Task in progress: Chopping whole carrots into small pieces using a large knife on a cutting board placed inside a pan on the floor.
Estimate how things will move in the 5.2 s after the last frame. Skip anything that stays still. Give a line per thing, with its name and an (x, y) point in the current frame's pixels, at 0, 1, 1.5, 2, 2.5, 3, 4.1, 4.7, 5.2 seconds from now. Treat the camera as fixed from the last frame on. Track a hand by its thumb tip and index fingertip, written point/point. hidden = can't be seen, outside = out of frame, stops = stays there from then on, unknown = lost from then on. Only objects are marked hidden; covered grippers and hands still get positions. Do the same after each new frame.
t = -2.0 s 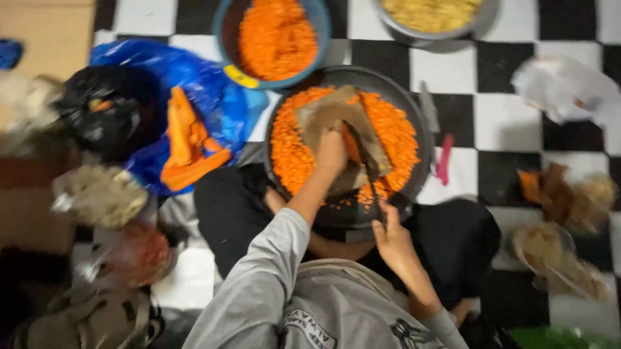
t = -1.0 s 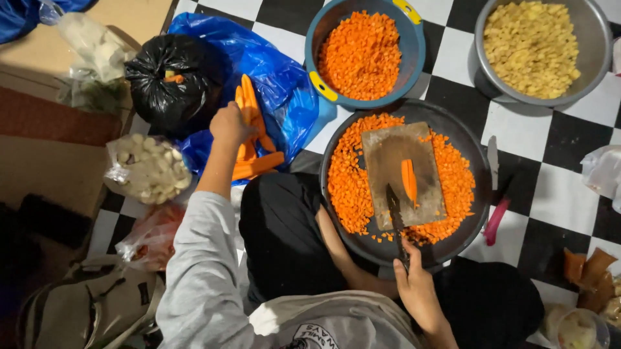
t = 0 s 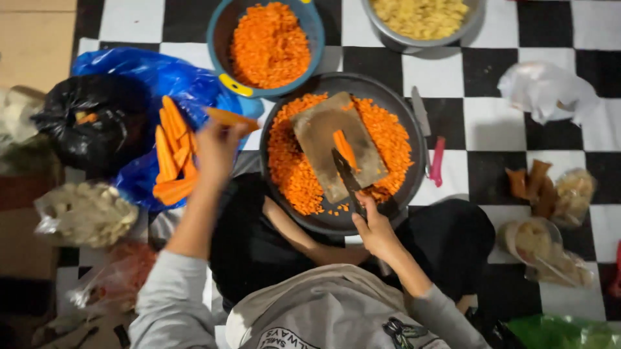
large dark-bladed knife: (351, 186) (343, 165) (340, 158) (354, 184) (343, 172) (342, 169) (338, 160) (359, 210) (347, 176)
long carrot slice: (233, 119) (331, 158) (335, 153) (338, 162) (337, 164) (335, 164) (335, 153) (338, 159) (336, 160)
left hand: (243, 126)/(237, 124) (324, 162)/(322, 137) (329, 160)/(322, 136) (330, 161)/(324, 136) (331, 164)/(322, 140) (329, 162)/(320, 139) (330, 163)/(322, 140) (329, 158)/(322, 135) (327, 153)/(320, 136)
right hand: (354, 213)/(356, 193) (356, 192)/(351, 176) (353, 185)/(346, 164) (366, 226)/(364, 210) (352, 207)/(351, 183) (353, 204)/(351, 184) (347, 192)/(345, 171) (376, 257)/(371, 231) (354, 206)/(353, 190)

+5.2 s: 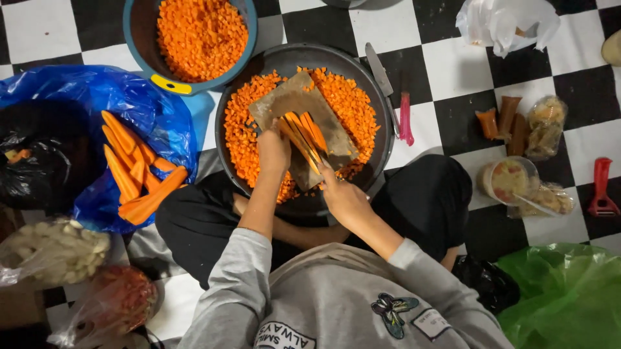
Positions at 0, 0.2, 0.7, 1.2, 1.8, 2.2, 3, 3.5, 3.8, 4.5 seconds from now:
large dark-bladed knife: (312, 157) (307, 153) (299, 145) (330, 184) (306, 152) (305, 150) (355, 159) (355, 159) (356, 158) (352, 155)
long carrot slice: (300, 141) (299, 138) (296, 133) (299, 137) (299, 136) (299, 132) (299, 136) (298, 139) (303, 143) (286, 124)
left hand: (288, 135)/(277, 119) (285, 137)/(277, 119) (286, 136)/(276, 119) (281, 129)/(275, 116) (280, 131)/(278, 122) (278, 123)/(277, 122) (326, 131)/(298, 117) (326, 134)/(296, 123) (326, 130)/(295, 120) (315, 125)/(311, 122)
right hand: (325, 187)/(322, 170) (322, 185)/(316, 164) (315, 179)/(309, 152) (356, 224)/(347, 206) (320, 183)/(315, 165) (320, 184)/(314, 165) (358, 184)/(359, 165) stops

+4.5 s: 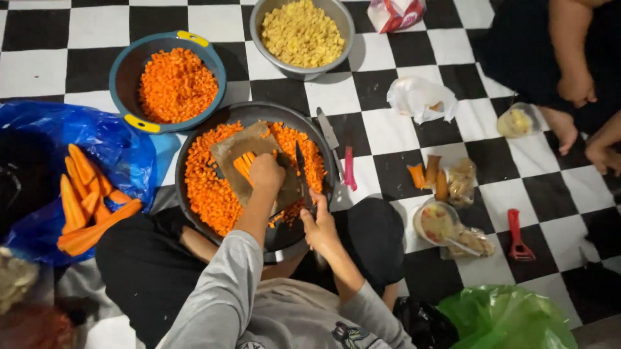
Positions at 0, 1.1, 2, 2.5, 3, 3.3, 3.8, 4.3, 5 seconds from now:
large dark-bladed knife: (305, 186) (303, 189) (294, 188) (282, 171) (281, 171) (277, 168) (273, 159) (276, 166) (280, 178)
left hand: (275, 167)/(272, 166) (264, 163)/(238, 177) (254, 171)/(247, 150) (255, 164)/(241, 148) (253, 169)/(250, 153) (257, 168)/(253, 153) stops
right hand: (308, 212)/(310, 196) (303, 211)/(308, 195) (296, 211)/(298, 194) (288, 197)/(288, 182) (286, 199)/(286, 180) (283, 196)/(284, 180) (283, 190)/(279, 171) (284, 196)/(282, 180) (292, 208)/(290, 195)

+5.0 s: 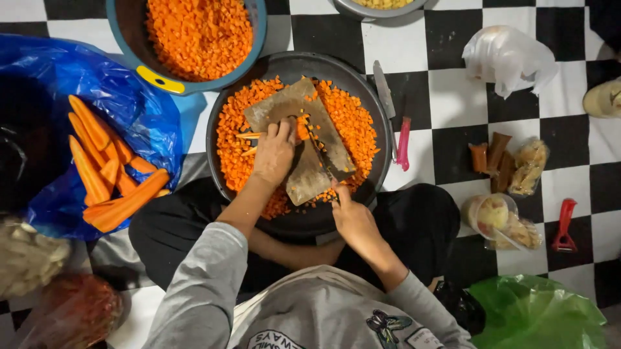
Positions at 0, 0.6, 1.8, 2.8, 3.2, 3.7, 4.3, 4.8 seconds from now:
large dark-bladed knife: (325, 167) (311, 151) (310, 157) (302, 159) (308, 164) (302, 161) (299, 160) (307, 170)
long carrot slice: (279, 134) (273, 135) (268, 137) (261, 139) stops
left hand: (290, 142)/(292, 127) (288, 142)/(291, 126) (284, 141)/(285, 122) (282, 140)/(281, 122) (289, 144)/(281, 121) (280, 138)/(278, 120) (277, 140)/(274, 122) (271, 140)/(271, 129)
right hand: (335, 205)/(333, 187) (319, 187)/(318, 162) (316, 192)/(315, 170) (310, 195)/(309, 171) (317, 203)/(316, 183) (312, 198)/(311, 177) (309, 197)/(307, 175) (318, 206)/(316, 189)

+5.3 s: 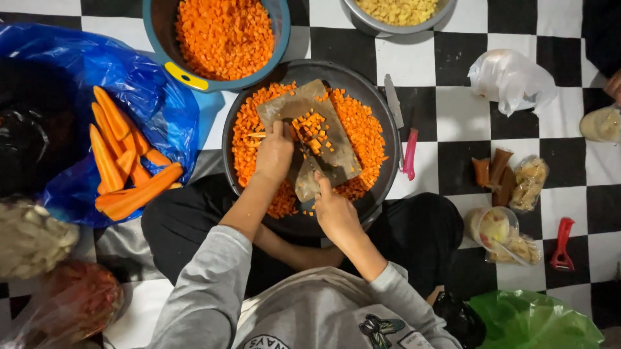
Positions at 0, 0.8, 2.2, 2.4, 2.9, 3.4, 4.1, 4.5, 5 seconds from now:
large dark-bladed knife: (310, 161) (310, 165) (310, 167) (330, 160) (315, 167) (316, 167) (312, 158) (307, 164) (329, 158)
long carrot slice: (272, 133) (271, 132) (279, 128) (285, 137) (286, 137) (282, 132) (282, 127) (279, 134) (279, 131)
left hand: (285, 135)/(284, 124) (285, 133)/(282, 126) (281, 130)/(283, 125) (284, 139)/(288, 131) (289, 142)/(289, 138) (293, 135)/(285, 136) (290, 134)/(286, 130) (285, 138)/(283, 136) (288, 137)/(282, 135)
right hand: (319, 198)/(318, 176) (320, 202)/(318, 181) (323, 203)/(320, 185) (338, 197)/(337, 178) (329, 205)/(326, 182) (332, 204)/(327, 186) (327, 197)/(323, 179) (323, 202)/(318, 183) (339, 191)/(336, 173)

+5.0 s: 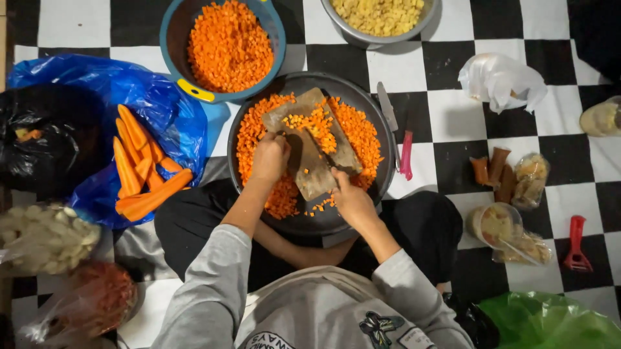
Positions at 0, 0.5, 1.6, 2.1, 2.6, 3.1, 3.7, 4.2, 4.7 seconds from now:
large dark-bladed knife: (326, 160) (323, 161) (311, 159) (311, 167) (320, 173) (318, 176) (316, 175) stops
left hand: (289, 146)/(284, 145) (305, 149)/(295, 139) (295, 147)/(294, 146) (295, 152)/(292, 147) (294, 152)/(294, 148) (292, 150)/(291, 151) (289, 151)/(289, 151) stops
right hand: (337, 190)/(334, 175) (337, 196)/(334, 178) (326, 193)/(322, 174) (328, 201)/(324, 186) (335, 207)/(331, 194) (337, 212)/(332, 197) (332, 210)/(329, 195) (334, 213)/(330, 198) (329, 217)/(326, 199)

